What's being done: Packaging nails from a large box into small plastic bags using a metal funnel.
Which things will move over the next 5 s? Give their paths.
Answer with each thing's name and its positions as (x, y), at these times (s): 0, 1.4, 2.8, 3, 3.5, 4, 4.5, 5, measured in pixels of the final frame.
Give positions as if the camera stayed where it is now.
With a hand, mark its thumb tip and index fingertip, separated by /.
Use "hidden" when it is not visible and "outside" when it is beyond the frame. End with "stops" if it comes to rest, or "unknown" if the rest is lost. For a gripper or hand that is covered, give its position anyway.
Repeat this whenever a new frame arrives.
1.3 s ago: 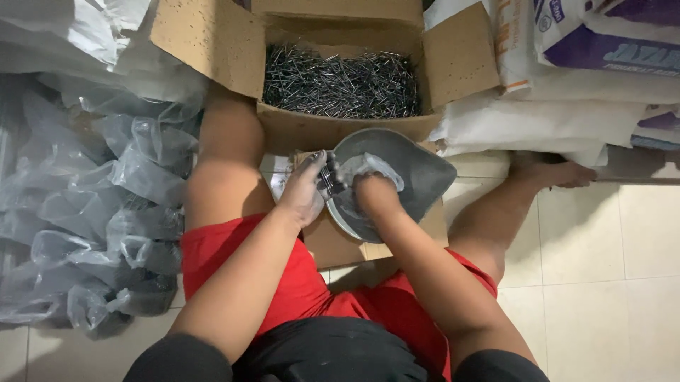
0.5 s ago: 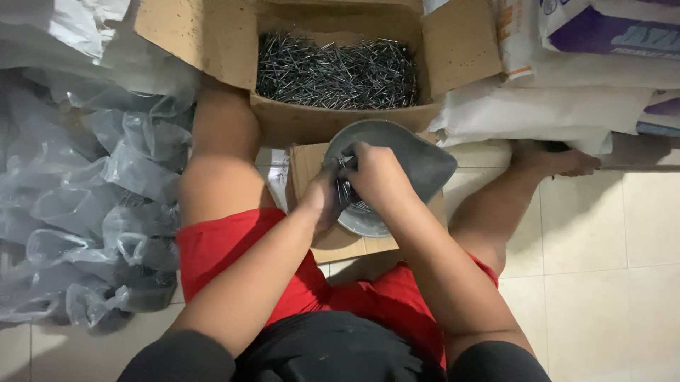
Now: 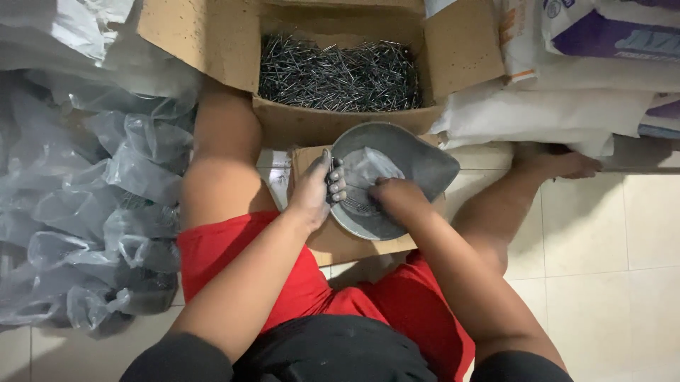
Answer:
bundle of metal nails: (333, 180) (342, 190) (368, 221) (376, 239) (373, 270) (254, 167) outside outside
left hand: (326, 148)/(338, 162) (341, 152)/(348, 171) (374, 192)/(377, 197) (384, 211)/(388, 219) (384, 234)/(374, 246) (283, 82)/(248, 137) outside outside
right hand: (382, 199)/(377, 195) (379, 190)/(378, 184) (354, 258)/(378, 182) (366, 268)/(377, 202) (379, 307)/(390, 230) (497, 181)/(501, 143) (414, 89)/(410, 84) (365, 86)/(358, 74)

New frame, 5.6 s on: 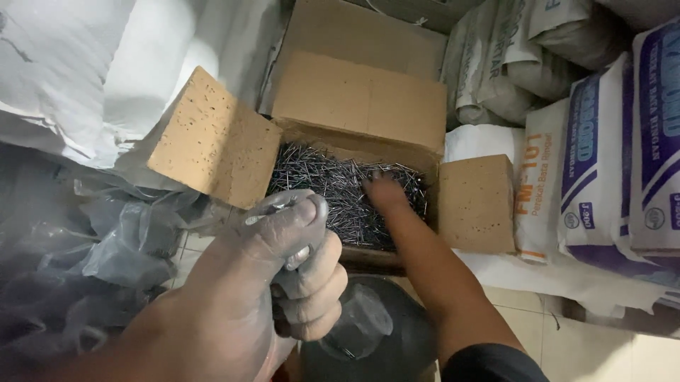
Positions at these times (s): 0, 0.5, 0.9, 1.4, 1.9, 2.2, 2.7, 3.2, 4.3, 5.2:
bundle of metal nails: (285, 260) (306, 243) (329, 181) (364, 151) (374, 171) (392, 188) (397, 164) (401, 160) (406, 178) (436, 281)
small pinch of metal nails: hidden hidden (403, 166) (421, 166) (425, 200) (419, 206) hidden hidden hidden hidden
left hand: (299, 205)/(299, 245) (321, 187)/(317, 221) (355, 139)/(342, 171) (367, 119)/(368, 136) (377, 141)/(376, 154) (417, 159)/(424, 179) (392, 115)/(400, 142) (395, 131)/(408, 168) (424, 153)/(419, 176) (438, 231)/(446, 251)
right hand: (368, 184)/(377, 179) (376, 180)/(378, 176) (407, 174)/(403, 164) (436, 168)/(430, 155) (433, 195)/(434, 178) (432, 193)/(428, 183) (398, 151)/(396, 138) (420, 141)/(411, 126) (500, 185)/(505, 177) (410, 332)/(455, 257)

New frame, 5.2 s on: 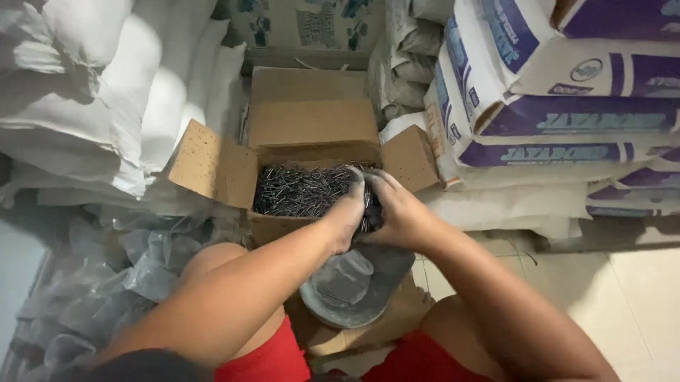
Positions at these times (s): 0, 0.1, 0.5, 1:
bundle of metal nails: (368, 207) (367, 208) (362, 216) (358, 230)
left hand: (359, 173)/(379, 196) (354, 169)/(381, 192) (347, 177)/(370, 202) (335, 180)/(365, 213)
right hand: (354, 242)/(365, 176) (355, 240)/(364, 178) (357, 249)/(359, 189) (355, 262)/(354, 202)

